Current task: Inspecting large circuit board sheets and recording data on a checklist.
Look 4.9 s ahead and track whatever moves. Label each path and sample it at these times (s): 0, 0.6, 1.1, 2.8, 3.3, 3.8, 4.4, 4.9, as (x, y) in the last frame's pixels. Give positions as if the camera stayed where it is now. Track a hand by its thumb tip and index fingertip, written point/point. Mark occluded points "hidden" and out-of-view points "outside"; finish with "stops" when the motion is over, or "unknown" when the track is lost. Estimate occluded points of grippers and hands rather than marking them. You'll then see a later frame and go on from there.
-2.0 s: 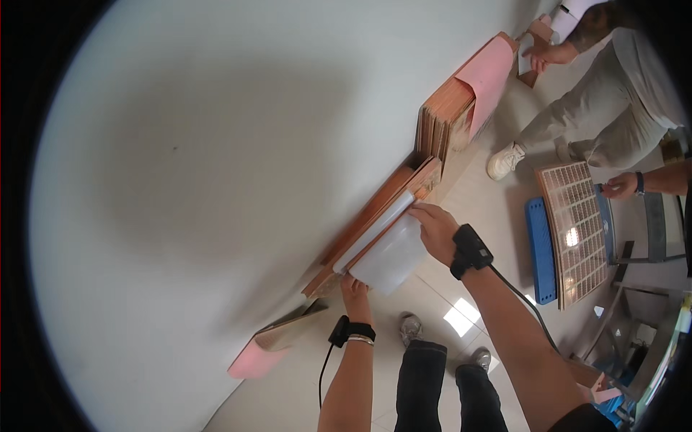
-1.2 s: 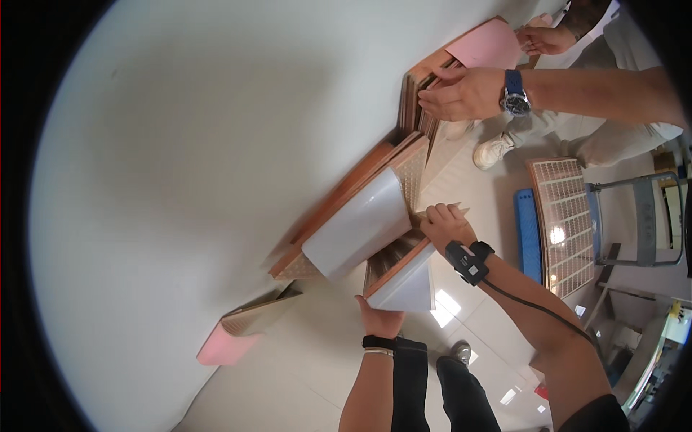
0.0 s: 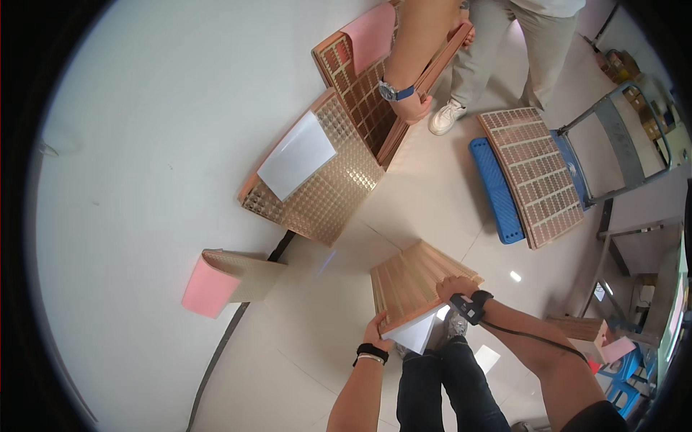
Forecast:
stack of copper circuit board sheets: (416, 284) (446, 323) (520, 370) (567, 347) stops
white checklist in plastic sleeve: (414, 332) (438, 371) (523, 401) (590, 365) stops
left hand: (383, 312)/(390, 311) (408, 343)/(415, 341) (501, 373)/(498, 376) (471, 417)/(471, 412) (462, 400)/(464, 396) (524, 368)/(520, 344) (658, 314)/(659, 272) (642, 326)/(639, 287)
right hand: (445, 295)/(445, 290) (457, 348)/(457, 345) (528, 392)/(526, 390) (529, 421)/(526, 415) (564, 385)/(563, 377) (553, 399)/(548, 394) (533, 423)/(533, 416) (535, 424)/(534, 418)

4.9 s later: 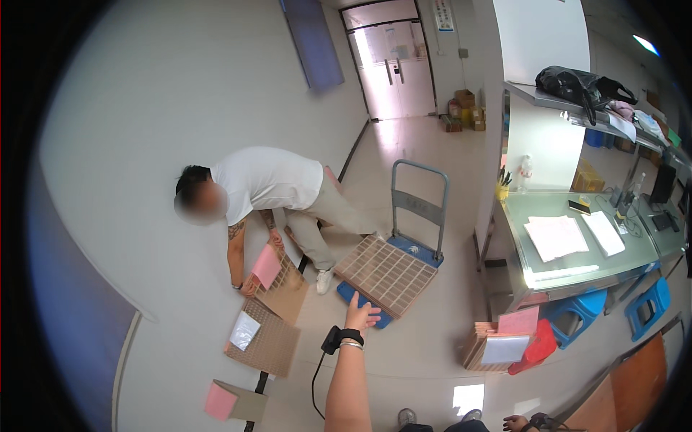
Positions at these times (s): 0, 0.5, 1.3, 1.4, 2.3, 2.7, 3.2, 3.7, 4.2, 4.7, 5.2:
left hand: (369, 304)/(356, 293) (362, 316)/(350, 308) (394, 402)/(386, 394) (396, 404)/(388, 397) (393, 421)/(395, 424) (398, 416)/(399, 416) (399, 418)/(399, 421) (390, 421)/(388, 422) (474, 369)/(472, 373) (529, 319)/(528, 325) (634, 288)/(634, 288)
right hand: (506, 422)/(501, 419) (512, 415)/(509, 413) (508, 400)/(504, 397) (507, 401)/(503, 398) (500, 409)/(495, 408) (501, 410)/(498, 407) (495, 411)/(491, 409) outside outside outside (555, 426)/(551, 426)

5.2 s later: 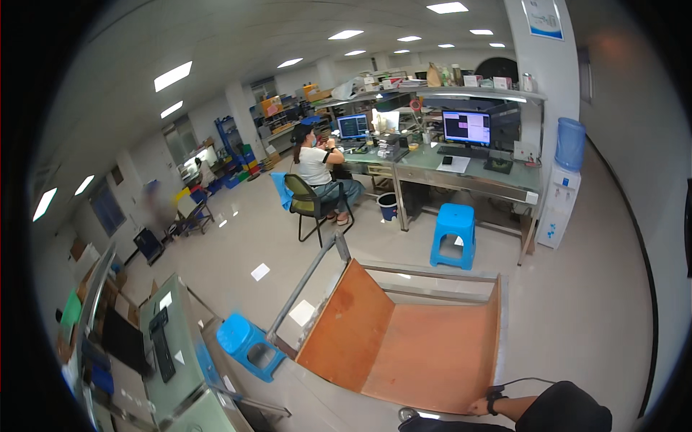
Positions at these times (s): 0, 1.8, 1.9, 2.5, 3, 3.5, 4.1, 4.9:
metal cart with orange panels: (416, 346) (422, 356) (425, 355) (471, 387) (477, 376) (469, 356) (478, 346) hidden
left hand: outside (316, 366)/(308, 371) (318, 368)/(311, 374) (381, 409)/(371, 419) (401, 376)/(392, 387) (380, 310)/(379, 318) (406, 299)/(404, 310) (482, 403)/(475, 409)
right hand: (467, 413)/(466, 413) (306, 384)/(312, 378) (303, 383)/(309, 377) (370, 428)/(373, 430) (378, 396)/(389, 396) (362, 364)/(376, 364) (317, 428)/(320, 428) outside

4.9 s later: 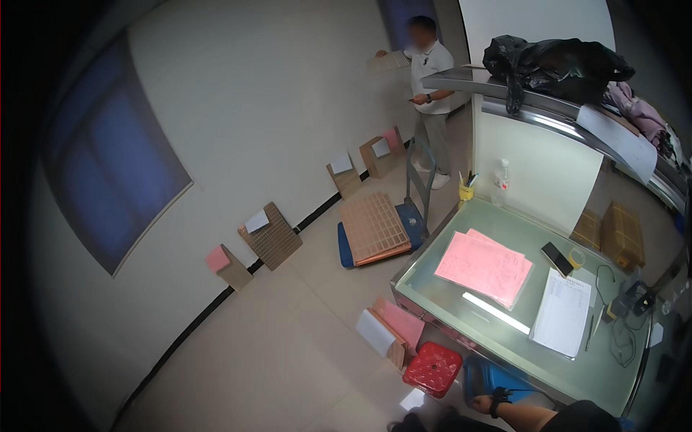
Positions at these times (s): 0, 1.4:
red plastic stool: (432, 368) (423, 382)
left hand: outside (353, 379)/(358, 375)
right hand: (470, 407)/(469, 404) (445, 379)/(450, 377)

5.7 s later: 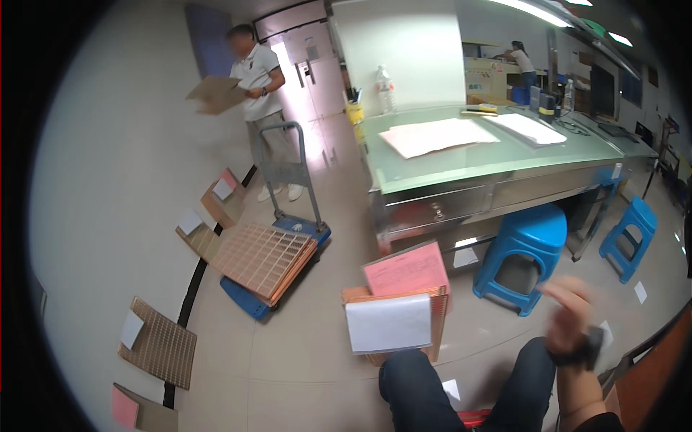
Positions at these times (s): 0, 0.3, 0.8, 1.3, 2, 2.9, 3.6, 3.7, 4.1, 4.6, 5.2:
stack of copper circuit board sheets: (400, 354) (400, 354) (400, 354) (400, 354) (400, 354) (402, 309) (400, 310) (399, 312) (396, 310) (397, 316) (398, 323)
white checklist in plastic sleeve: (389, 324) (389, 324) (411, 266) (427, 222) (448, 236) (455, 165) (448, 166) stops
left hand: outside (342, 348)/(336, 337) (361, 296)/(353, 279) (376, 259)/(380, 253) (411, 272)/(415, 265) (363, 301)/(354, 298) (365, 319)/(361, 319) (363, 320)/(357, 318) (367, 318)/(362, 317) (368, 321)/(362, 316) (367, 331)/(357, 324)
right hand: (550, 306)/(549, 290) (447, 306)/(427, 294) (433, 248)/(430, 253) (467, 207)/(457, 212) (492, 226)/(481, 230) (503, 137)/(510, 162) (458, 303)/(447, 298) (456, 306)/(443, 304) (435, 298)/(430, 305) (421, 314)/(416, 315) (420, 319)/(416, 317)

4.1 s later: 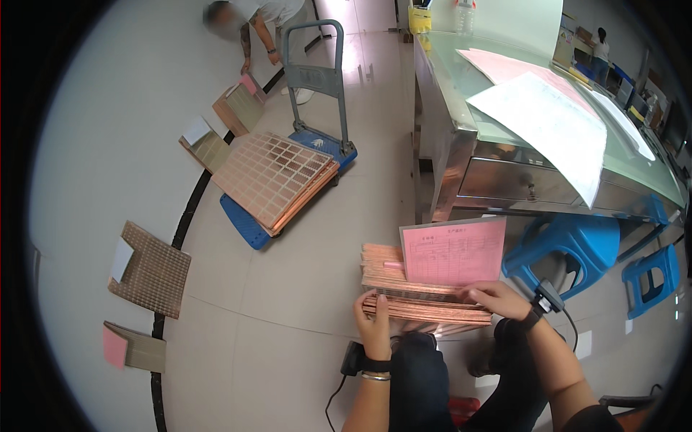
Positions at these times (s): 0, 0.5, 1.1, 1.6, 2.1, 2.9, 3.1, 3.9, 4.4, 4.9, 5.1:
stack of copper circuit board sheets: (426, 307) (423, 310) (422, 318) (423, 318) (421, 315) (420, 320) stops
left hand: (380, 298)/(374, 292) (381, 304)/(374, 292) (378, 315)/(366, 300) (379, 315)/(365, 300) (378, 317)/(364, 306) stops
right hand: (472, 292)/(461, 295) (451, 309)/(442, 303) (449, 317)/(442, 308) (449, 320)/(442, 306) (447, 313)/(437, 297) unknown

